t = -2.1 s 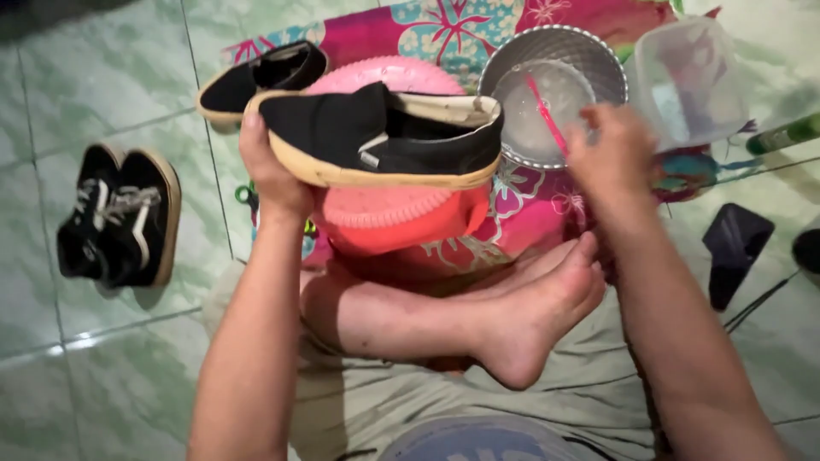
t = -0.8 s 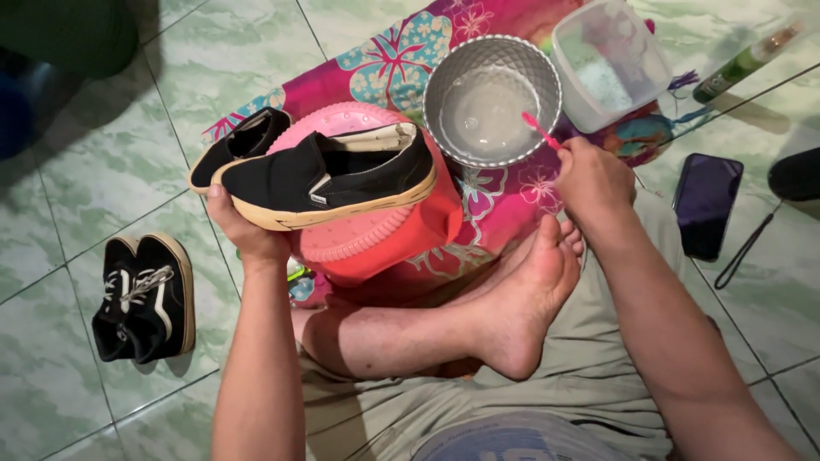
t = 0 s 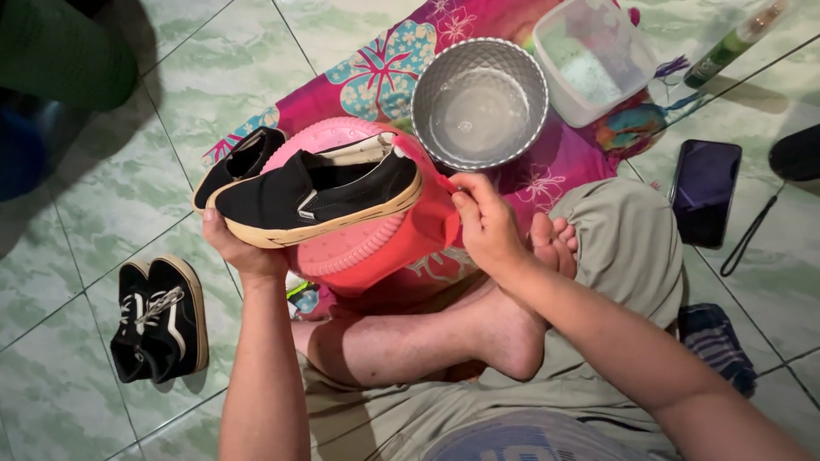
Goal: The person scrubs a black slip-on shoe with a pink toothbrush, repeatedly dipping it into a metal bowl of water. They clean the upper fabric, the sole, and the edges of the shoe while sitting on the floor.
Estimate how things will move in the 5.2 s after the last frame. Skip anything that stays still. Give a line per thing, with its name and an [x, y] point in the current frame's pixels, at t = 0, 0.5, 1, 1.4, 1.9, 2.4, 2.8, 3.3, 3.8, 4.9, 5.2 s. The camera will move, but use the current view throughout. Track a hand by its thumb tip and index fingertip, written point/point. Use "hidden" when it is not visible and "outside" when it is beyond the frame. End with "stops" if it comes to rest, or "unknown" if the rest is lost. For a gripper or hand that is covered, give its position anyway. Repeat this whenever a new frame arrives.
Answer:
pink toothbrush: [429, 170] [398, 198] [378, 206] [373, 207] [397, 189] [433, 142] [446, 150] [380, 203] [345, 214] [508, 131] [460, 156]
left hand: [203, 204]/[240, 180] [202, 204]/[239, 182] [202, 202]/[245, 184] [203, 205]/[244, 187] [201, 205]/[247, 183] [199, 206]/[243, 185] [203, 209]/[238, 195] [205, 209]/[239, 192] [210, 210]/[244, 199] [204, 204]/[244, 179] [201, 201]/[240, 177]
right hand: [459, 193]/[449, 180] [436, 212]/[427, 200] [443, 203]/[420, 202] [426, 190]/[418, 196] [440, 173]/[433, 173] [461, 146]/[451, 142] [485, 150]/[474, 145] [435, 194]/[427, 200] [398, 220]/[382, 215] [528, 150]/[535, 146] [492, 146]/[485, 141]

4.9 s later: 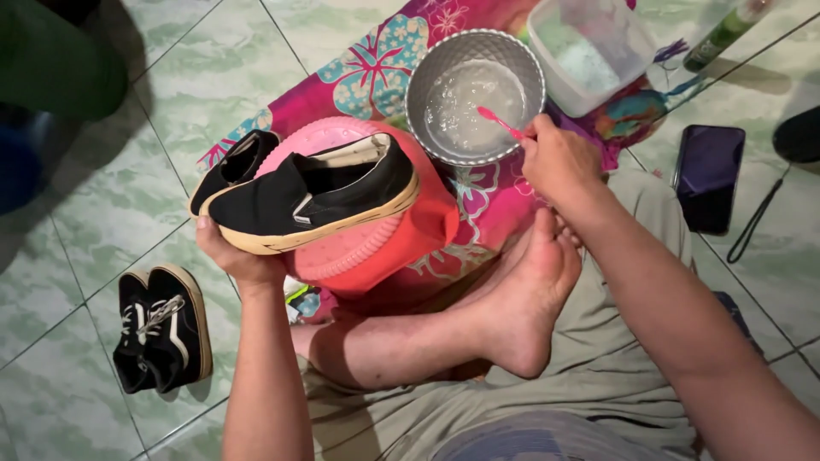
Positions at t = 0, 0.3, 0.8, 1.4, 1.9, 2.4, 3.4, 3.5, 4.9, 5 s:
black slip-on shoe: [310, 195] [308, 193] [312, 191] [312, 197] [294, 196] [309, 185] [288, 212] [291, 215] [288, 222] [288, 226]
pink toothbrush: [504, 124] [456, 152] [435, 141] [417, 163] [431, 116] [422, 144] [280, 290] [291, 278] [309, 288] [329, 292]
left hand: [196, 212]/[236, 185] [193, 209]/[232, 183] [202, 217]/[237, 183] [202, 214]/[226, 172] [168, 180]/[198, 170] [186, 171]/[241, 138] [203, 216]/[254, 169] [206, 217]/[261, 169] [248, 236]/[286, 207] [251, 240]/[287, 209]
right hand: [525, 143]/[532, 139] [488, 141]/[480, 136] [470, 103]/[463, 105] [435, 131]/[428, 136] [441, 162]/[408, 99] [356, 229]/[380, 145] [364, 271]/[308, 285] [371, 263]/[321, 272] [406, 291]/[346, 292] [422, 293]/[367, 297]

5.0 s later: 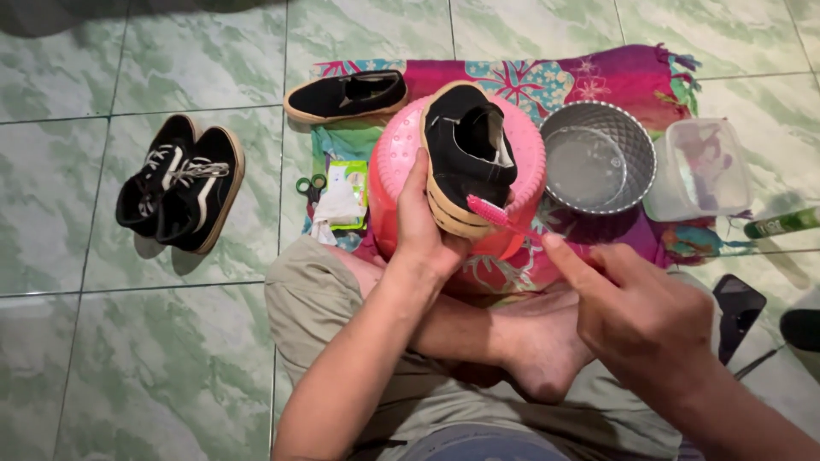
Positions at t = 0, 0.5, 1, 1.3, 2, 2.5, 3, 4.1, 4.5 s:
black slip-on shoe: [466, 156] [487, 161] [481, 158] [482, 157] [468, 156] [469, 156] [473, 142] [437, 135] [465, 150]
pink toothbrush: [507, 223] [525, 246] [568, 243] [518, 208] [503, 204] [471, 205] [486, 180] [468, 195] [457, 171]
left hand: [427, 148]/[476, 143] [455, 164]/[481, 148] [447, 159]/[478, 145] [447, 156]/[484, 144] [426, 153]/[469, 165] [395, 165]/[421, 145] [505, 210]/[426, 116] [447, 185]/[387, 108] [483, 216]/[407, 126]
right hand: [605, 262]/[550, 242] [608, 330]/[562, 268] [647, 328]/[608, 261] [589, 283]/[552, 228] [565, 245]/[540, 211] [529, 218]/[504, 203] [518, 211]/[508, 185] [578, 236]/[519, 202] [558, 244]/[496, 181]

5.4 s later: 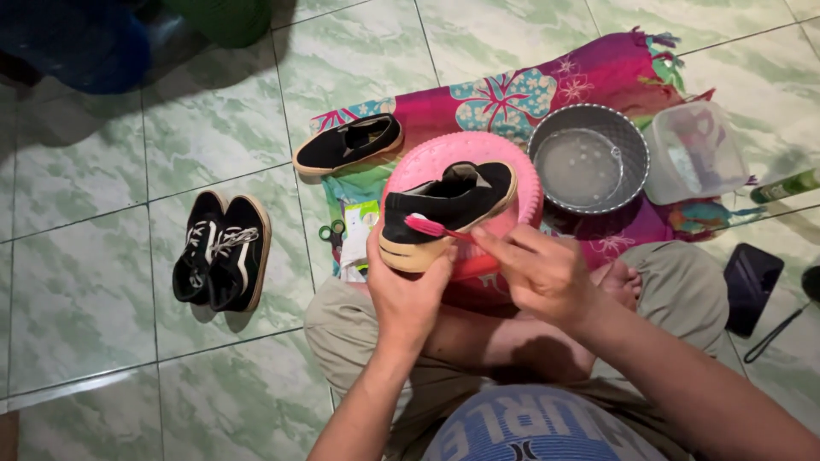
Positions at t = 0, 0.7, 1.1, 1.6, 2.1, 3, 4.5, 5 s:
black slip-on shoe: [446, 211] [452, 215] [451, 216] [453, 219] [464, 223] [474, 226] [464, 220] [485, 224]
pink toothbrush: [446, 232] [461, 247] [471, 248] [465, 251] [479, 285] [452, 249] [448, 247] [491, 250]
left hand: [458, 252]/[392, 215] [463, 262]/[396, 220] [464, 261]/[396, 221] [461, 264]/[393, 222] [471, 276]/[417, 218] [493, 273]/[427, 220] [477, 264]/[408, 219] [505, 271]/[439, 213]
right hand: [503, 250]/[477, 239] [520, 270]/[490, 250] [531, 272]/[503, 248] [525, 269]/[497, 260] [551, 335]/[525, 294] [542, 291]/[488, 256] [501, 258]/[478, 248] [567, 282]/[529, 264]

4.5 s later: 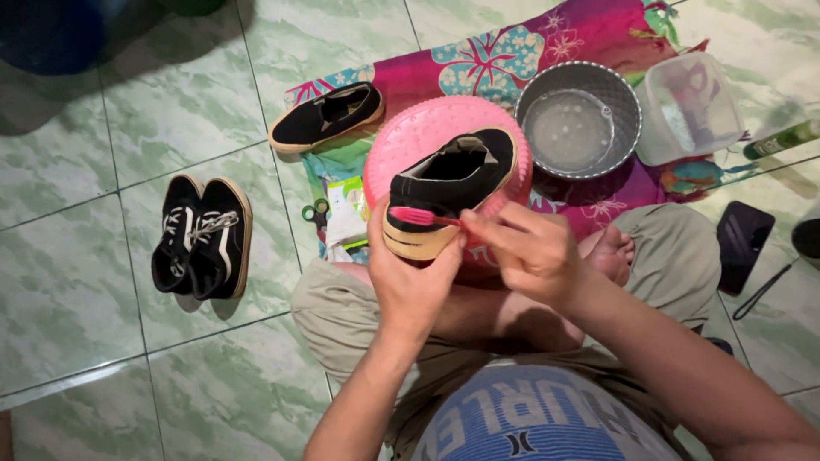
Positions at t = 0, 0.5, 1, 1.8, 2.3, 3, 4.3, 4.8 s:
black slip-on shoe: [448, 190] [470, 192] [477, 192] [503, 209] [506, 206] [499, 196] [447, 186] [442, 195]
pink toothbrush: [432, 219] [478, 220] [506, 224] [547, 269] [541, 257] [504, 225] [468, 243] [488, 224]
left hand: [464, 236]/[389, 191] [493, 242]/[420, 182] [501, 239]/[431, 189] [513, 268]/[473, 223] [522, 267]/[476, 221] [523, 254]/[459, 202] [464, 244]/[392, 187] [474, 238]/[392, 195]
right hand: [488, 228]/[464, 218] [559, 250]/[518, 233] [604, 283]/[552, 242] [659, 334]/[596, 289] [649, 332]/[589, 270] [557, 290]/[542, 242] [562, 276]/[515, 247] [539, 240]/[512, 232]

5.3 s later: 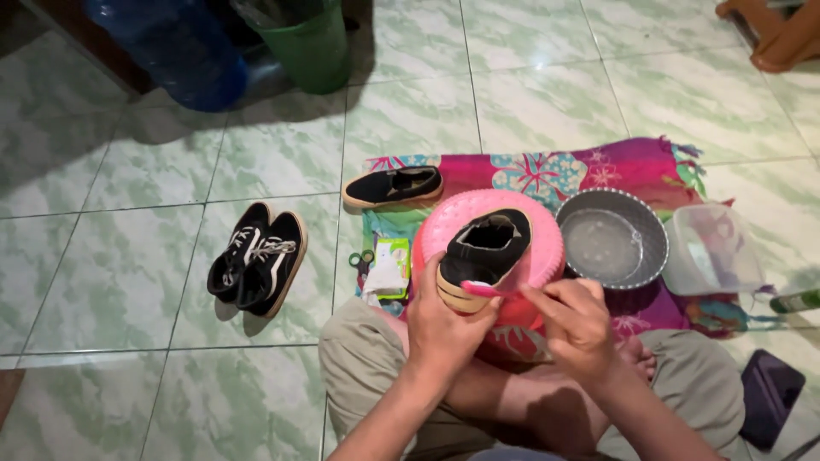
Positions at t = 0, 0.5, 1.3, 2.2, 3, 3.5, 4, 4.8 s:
black slip-on shoe: [483, 256] [476, 251] [501, 225] [523, 248] [513, 250] [519, 252] [524, 256] [528, 260]
pink toothbrush: [497, 292] [623, 277] [627, 268] [516, 285] [542, 283] [527, 285] [528, 291] [542, 288]
left hand: [495, 299]/[440, 251] [469, 285]/[431, 265] [517, 260]/[459, 221] [544, 294]/[489, 239] [533, 293]/[475, 242] [534, 296]/[475, 248] [537, 302]/[482, 249] [550, 305]/[492, 254]
right hand: [546, 300]/[524, 289] [630, 321]/[636, 286] [646, 294]/[639, 286] [586, 303]/[554, 289] [571, 294]/[563, 285] [557, 298]/[548, 293] [570, 309]/[564, 302] [593, 329]/[584, 306]

